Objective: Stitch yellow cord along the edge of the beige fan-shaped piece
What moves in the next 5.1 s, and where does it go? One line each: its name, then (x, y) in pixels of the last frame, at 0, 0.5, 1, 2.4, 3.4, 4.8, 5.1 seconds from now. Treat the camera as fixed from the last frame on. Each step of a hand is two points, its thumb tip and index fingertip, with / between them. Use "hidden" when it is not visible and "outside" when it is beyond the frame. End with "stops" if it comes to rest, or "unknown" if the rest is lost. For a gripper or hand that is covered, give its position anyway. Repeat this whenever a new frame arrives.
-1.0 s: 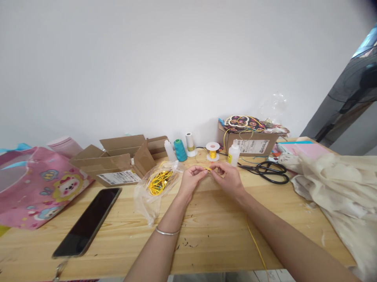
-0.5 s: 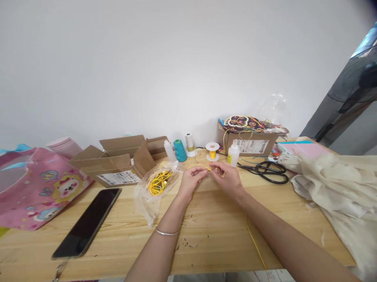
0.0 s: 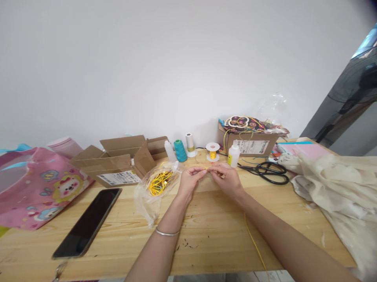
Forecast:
yellow cord: (246, 223) (245, 222) (246, 223) (238, 213) (236, 211) (238, 209) (239, 208)
right hand: (212, 171)/(207, 171) (211, 171)/(207, 169) (211, 172)/(211, 173) (206, 176)/(206, 170) (215, 166)/(215, 167) (218, 162)/(216, 166) (218, 162)/(216, 166)

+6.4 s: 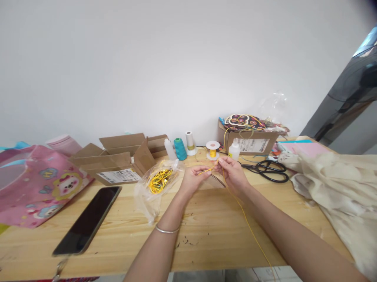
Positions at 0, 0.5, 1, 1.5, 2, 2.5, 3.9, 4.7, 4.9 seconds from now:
yellow cord: (240, 205) (241, 209) (240, 209) (240, 209) (240, 210) (242, 216) (239, 211) (208, 170) (208, 172)
beige fan-shaped piece: (217, 179) (215, 180) (213, 180) (212, 180) (213, 181) (211, 180) stops
right hand: (219, 160)/(218, 162) (208, 170)/(206, 165) (209, 170)/(206, 167) (210, 166)/(210, 168) (211, 167)/(208, 168) (210, 166)/(208, 167) (211, 165)/(208, 165) (211, 168)/(206, 166) (210, 170)/(205, 168)

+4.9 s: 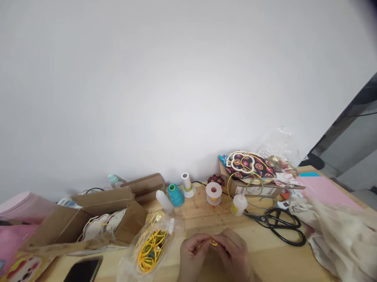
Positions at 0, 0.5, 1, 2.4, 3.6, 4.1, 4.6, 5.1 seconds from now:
yellow cord: (214, 244) outside outside (282, 264) (289, 278) outside outside outside
beige fan-shaped piece: (216, 257) (216, 259) (216, 256) (218, 276) (218, 259) (220, 264) (220, 264) (226, 263)
left hand: (209, 241)/(212, 240) (213, 241)/(213, 237) (214, 240)/(213, 233) (220, 260)/(217, 248) (220, 242)/(216, 233) (220, 243)/(216, 238) stops
right hand: (217, 242)/(210, 239) (217, 242)/(213, 238) (217, 236)/(212, 231) outside (217, 231)/(216, 233) (218, 233)/(218, 237) (218, 234)/(218, 236) (219, 238)/(219, 239)

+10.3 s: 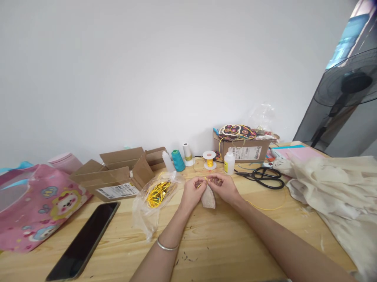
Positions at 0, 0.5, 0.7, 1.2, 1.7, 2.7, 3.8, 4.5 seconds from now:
beige fan-shaped piece: (209, 197) (209, 195) (209, 196) (208, 197) (207, 197) (206, 198) (208, 190) (210, 198)
left hand: (206, 182)/(208, 182) (205, 180)/(206, 179) (206, 181)/(207, 180) (204, 179)/(206, 177) (202, 179)/(204, 179) (197, 175)/(196, 174) (203, 178)/(208, 177) (204, 182)/(208, 184)
right hand: (208, 181)/(206, 179) (208, 180)/(208, 176) (209, 179)/(207, 174) (212, 174)/(204, 176) (207, 179)/(202, 186) (209, 185)/(206, 180) (210, 178)/(208, 178) (208, 180)/(207, 181)

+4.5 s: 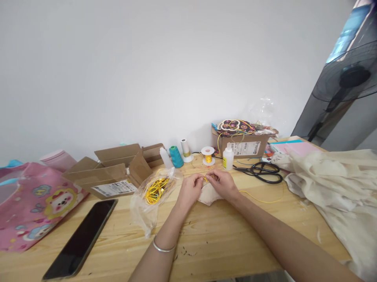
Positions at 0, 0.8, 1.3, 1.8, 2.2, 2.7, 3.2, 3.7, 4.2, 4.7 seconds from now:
right hand: (207, 176)/(205, 177) (208, 176)/(207, 177) (209, 173)/(211, 178) (213, 168)/(219, 182) (211, 176)/(205, 179) (211, 179)/(203, 176) (209, 179)/(204, 178) (212, 180)/(202, 176) (209, 181)/(203, 178) (209, 178)/(209, 181)

